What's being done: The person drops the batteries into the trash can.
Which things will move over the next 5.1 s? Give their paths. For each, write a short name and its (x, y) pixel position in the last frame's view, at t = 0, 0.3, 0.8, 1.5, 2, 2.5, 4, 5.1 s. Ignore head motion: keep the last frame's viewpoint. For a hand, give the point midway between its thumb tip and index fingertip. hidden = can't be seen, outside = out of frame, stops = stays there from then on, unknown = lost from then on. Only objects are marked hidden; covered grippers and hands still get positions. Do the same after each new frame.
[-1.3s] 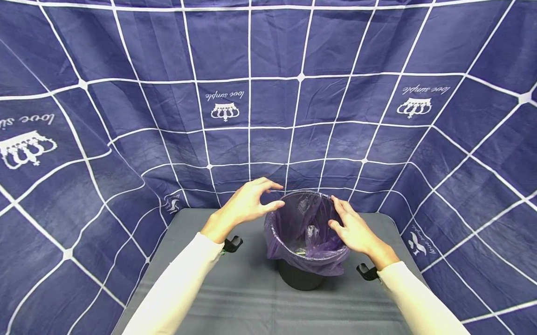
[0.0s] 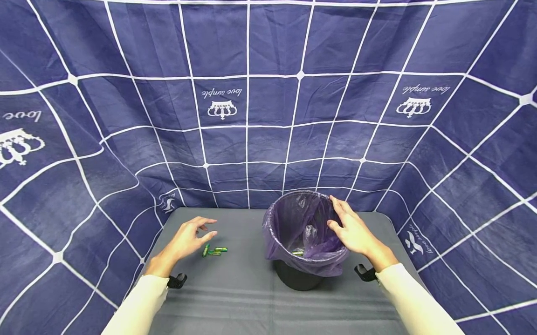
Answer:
small green and yellow battery: (206, 249) (206, 249) (206, 249) (206, 249) (206, 249) (204, 250) (230, 219) (281, 198)
left hand: (211, 230) (206, 242) (203, 254) (203, 256) (202, 256) (201, 254) (229, 223) (281, 203)

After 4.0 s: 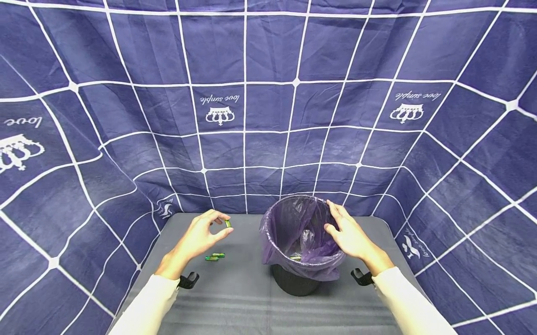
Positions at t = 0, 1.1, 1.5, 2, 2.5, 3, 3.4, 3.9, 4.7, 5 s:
small green and yellow battery: (227, 223) (277, 202) (287, 200) hidden hidden hidden hidden hidden hidden hidden
left hand: (226, 228) (277, 207) (288, 205) (285, 206) (275, 208) (263, 213) (249, 219) (234, 231) (221, 249) (219, 254)

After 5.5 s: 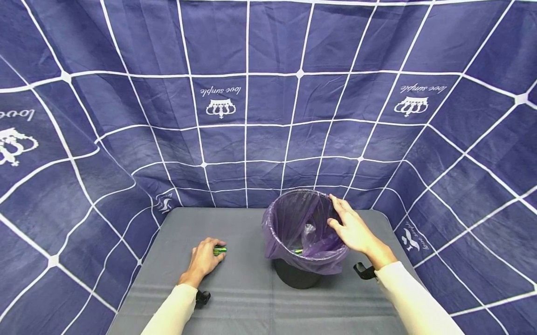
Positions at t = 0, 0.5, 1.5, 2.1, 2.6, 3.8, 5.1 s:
small green and yellow battery: (220, 249) (222, 251) (224, 249) (229, 236) (235, 222) (282, 198) hidden
left hand: (219, 253) (218, 255) (220, 252) (224, 239) (231, 225) (279, 199) (277, 203)

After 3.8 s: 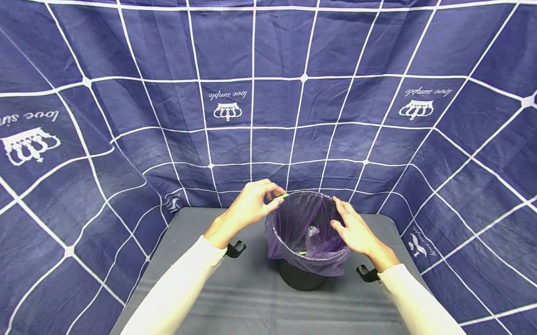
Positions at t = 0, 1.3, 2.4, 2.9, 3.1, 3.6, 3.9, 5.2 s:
left hand: (281, 199) (280, 203) (240, 222) (228, 237) (224, 242) (218, 252) (217, 257) (216, 263)

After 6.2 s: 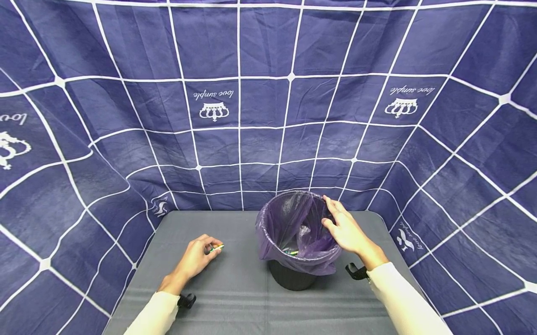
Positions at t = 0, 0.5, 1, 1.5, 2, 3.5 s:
small green and yellow battery: (217, 248) (229, 232) (252, 211) (276, 197) (286, 193) hidden
left hand: (215, 252) (229, 235) (251, 213) (277, 199) (288, 194) (270, 199)

